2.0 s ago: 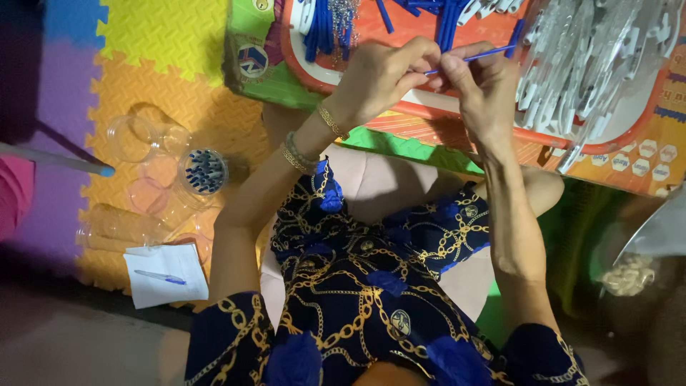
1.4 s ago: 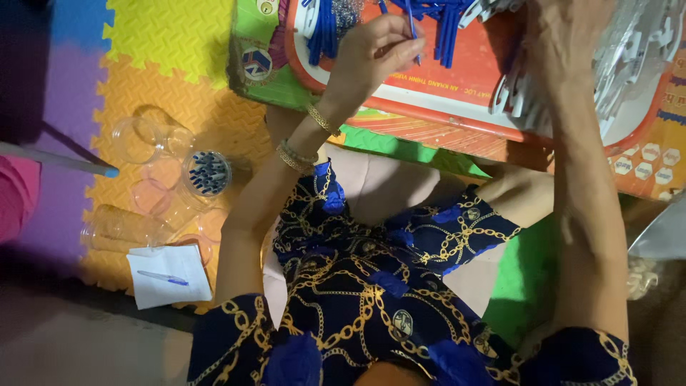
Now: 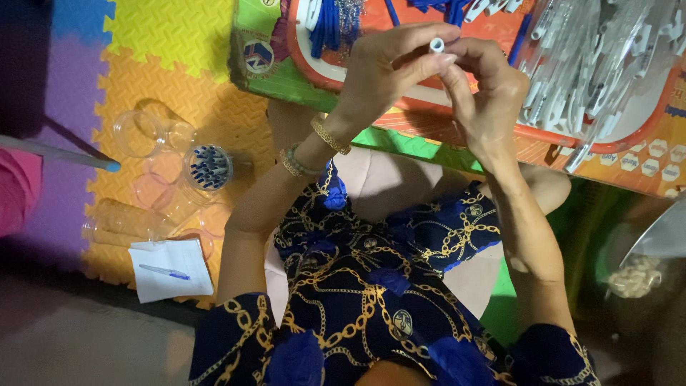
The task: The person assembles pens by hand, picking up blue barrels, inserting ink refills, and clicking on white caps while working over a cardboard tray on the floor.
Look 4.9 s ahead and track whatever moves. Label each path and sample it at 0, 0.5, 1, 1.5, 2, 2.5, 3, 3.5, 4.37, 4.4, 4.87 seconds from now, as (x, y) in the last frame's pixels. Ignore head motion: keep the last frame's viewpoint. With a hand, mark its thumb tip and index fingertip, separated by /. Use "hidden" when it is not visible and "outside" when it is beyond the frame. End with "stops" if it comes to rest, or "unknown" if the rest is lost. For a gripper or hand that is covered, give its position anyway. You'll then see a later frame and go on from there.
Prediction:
clear pen barrel with white clip: (437, 49) (401, 51) (403, 87) (409, 117) (414, 113) (414, 107) (407, 109) (406, 104) (402, 101) (401, 103) (385, 102)
blue pen plunger tube: hidden hidden (453, 60) (454, 102) (469, 107) (487, 83) (474, 88) (467, 91) (459, 89) (458, 90) (274, 118)
left hand: (445, 55)/(454, 29) (404, 26)/(410, 20) (441, 82)/(442, 63) (456, 110)/(457, 113) (456, 115)/(463, 114) (443, 116)/(456, 92) (431, 122)/(439, 92) (432, 118)/(432, 90) (427, 109)/(430, 89) (428, 111)/(430, 89) (389, 104)/(401, 78)
right hand: (444, 60)/(448, 50) (464, 63)/(465, 46) (463, 86)/(460, 84) (462, 78)/(457, 66) (483, 79)/(484, 73) (523, 60)/(529, 56) (492, 74)/(503, 71) (477, 80)/(495, 81) (463, 91)/(462, 89) (464, 90)/(464, 88) (480, 82)/(475, 84)

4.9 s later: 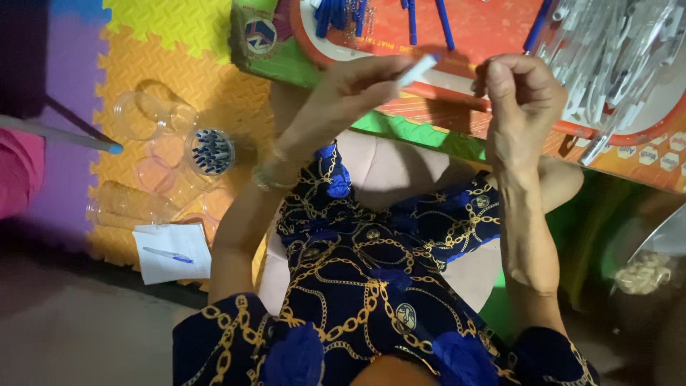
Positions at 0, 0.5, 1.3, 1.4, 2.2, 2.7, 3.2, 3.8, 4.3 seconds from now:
clear pen barrel with white clip: (392, 87) (158, 140) hidden hidden hidden hidden hidden hidden hidden
blue pen plunger tube: (275, 102) (119, 125) hidden hidden hidden hidden hidden hidden hidden
thin blue ink refill: hidden hidden hidden hidden outside (510, 28) (502, 28) (428, 22) hidden
left hand: (397, 89)/(410, 60) (155, 140)/(149, 127) (218, 155)/(211, 151) (221, 158)/(215, 157) (366, 11)/(367, 21) (362, 12)/(372, 24) (404, 18)/outside (409, 24)/(411, 16) (410, 41)/(406, 15)
right hand: (495, 66)/(489, 68) (543, 45)/(534, 51) unknown

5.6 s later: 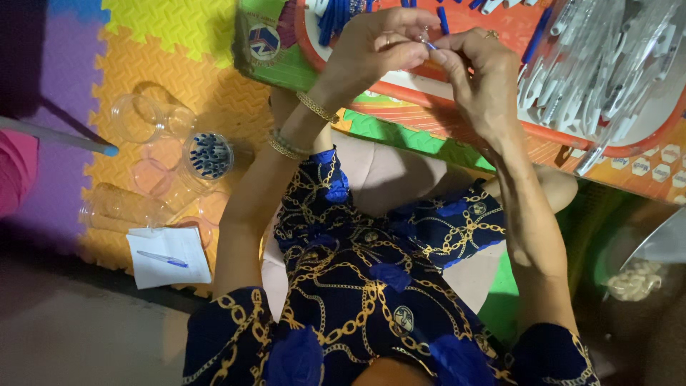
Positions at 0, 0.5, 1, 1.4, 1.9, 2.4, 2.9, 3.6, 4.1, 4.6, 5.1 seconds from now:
thin blue ink refill: (434, 48) (449, 53) (452, 77) (465, 79) (452, 97) (469, 74) (433, 37) (423, 7) (443, 4) hidden hidden
small metal spring: (422, 38) (437, 46) (425, 68) (439, 67) hidden hidden hidden hidden hidden hidden hidden
clear pen barrel with white clip: hidden hidden hidden hidden hidden hidden hidden (483, 39) (466, 27) (469, 12) (428, 22)
left hand: (422, 54)/(437, 28) (413, 60)/(417, 14) (433, 71)/(431, 73) (440, 81)/(450, 66) (441, 100)/(459, 89) (437, 75)/(434, 77) (432, 48)/(443, 55) (430, 17)/(429, 14) (445, 10)/(442, 16) (460, 31)/(440, 32) (447, 30)/(452, 19)
right hand: (434, 50)/(433, 51) (453, 57)/(457, 56) (462, 85)/(465, 79) (477, 82)/(474, 85) (460, 99)/(468, 90) unknown

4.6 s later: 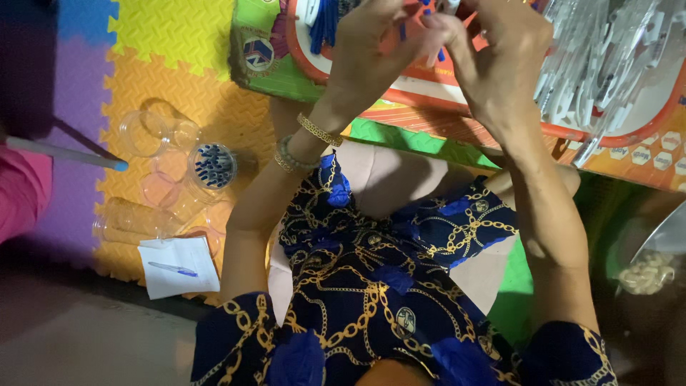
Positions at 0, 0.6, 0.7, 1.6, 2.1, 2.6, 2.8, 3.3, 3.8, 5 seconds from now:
clear pen barrel with white clip: (447, 13) (409, 24) (408, 19) (409, 73) (410, 88) (413, 93) (413, 96) (411, 99) (411, 100) (400, 110)
blue pen plunger tube: (438, 48) (438, 48) (432, 25) (479, 56) (505, 51) (505, 49) (501, 50) (492, 56) (477, 61) (445, 72)
left hand: (439, 31)/(420, 34) (427, 31)/(431, 20) (420, 32)/(428, 10) (420, 69)/(436, 64) (422, 87)/(440, 53) (421, 91)/(443, 73) (424, 91)/(445, 78) (422, 91)/(443, 99) (421, 91)/(436, 112) (416, 87)/(442, 91)
right hand: (435, 12)/(450, 26) (457, 5)/(461, 16) (433, 35)/(442, 31) (467, 69)/(482, 19) (479, 64)/(524, 7) (505, 40)/(535, 15) (501, 41)/(525, 16) (501, 41)/(514, 21) (473, 47)/(500, 33) (459, 56)/(462, 56)

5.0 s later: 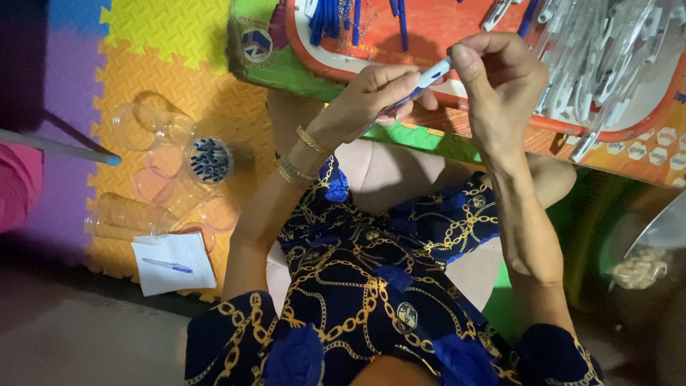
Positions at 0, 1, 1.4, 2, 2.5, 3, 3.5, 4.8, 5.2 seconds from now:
clear pen barrel with white clip: (401, 102) (408, 103) (407, 107) (361, 141) (280, 133) (339, 150) (358, 140) (367, 143) (373, 140)
blue pen plunger tube: (450, 60) (461, 69) (459, 80) (404, 99) (270, 89) (365, 103) (385, 93) hidden hidden
left hand: (417, 78)/(444, 83) (425, 88)/(444, 93) (425, 89)/(448, 93) (387, 118)/(405, 92) (296, 123)/(263, 62) (366, 140)/(368, 104) (385, 127)/(383, 127) (394, 129)/(407, 112) (397, 124)/(414, 118)
right hand: (462, 46)/(464, 47) (468, 61)/(466, 62) (467, 69)/(468, 72) (424, 102)/(428, 69) (507, 42)/(511, 23) (370, 109)/(363, 95) (393, 100)/(389, 85) (399, 100)/(405, 102) (411, 90)/(412, 95)

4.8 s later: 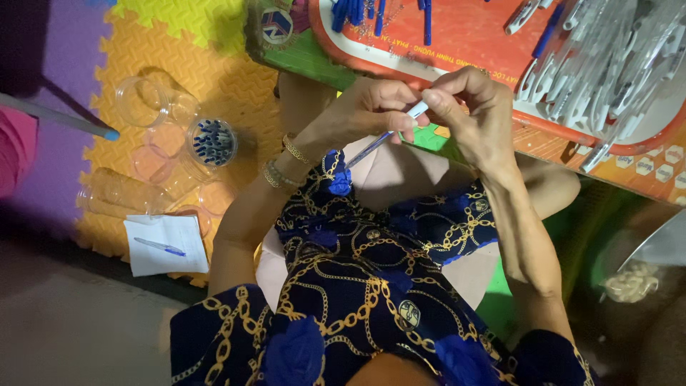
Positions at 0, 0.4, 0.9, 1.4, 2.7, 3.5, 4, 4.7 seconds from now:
clear pen barrel with white clip: (386, 136) (392, 134) (392, 135) (393, 133) (398, 132) (406, 129) (409, 132) (415, 135)
blue pen plunger tube: hidden hidden (438, 97) hidden (450, 96) (459, 96) (464, 96) (473, 104)
left hand: (416, 124)/(429, 109) (420, 119)/(436, 115) (417, 111)/(436, 115) (421, 106)/(435, 107) (429, 116)/(449, 107) (440, 115)/(454, 104) (444, 115)/(459, 106) (450, 119)/(467, 121)
right hand: (424, 95)/(429, 98) (436, 86)/(436, 91) (442, 92)/(428, 86) (438, 93)/(431, 84) (456, 86)/(456, 82) (453, 85)/(458, 89) (467, 95)/(455, 96) (487, 91)/(483, 102)

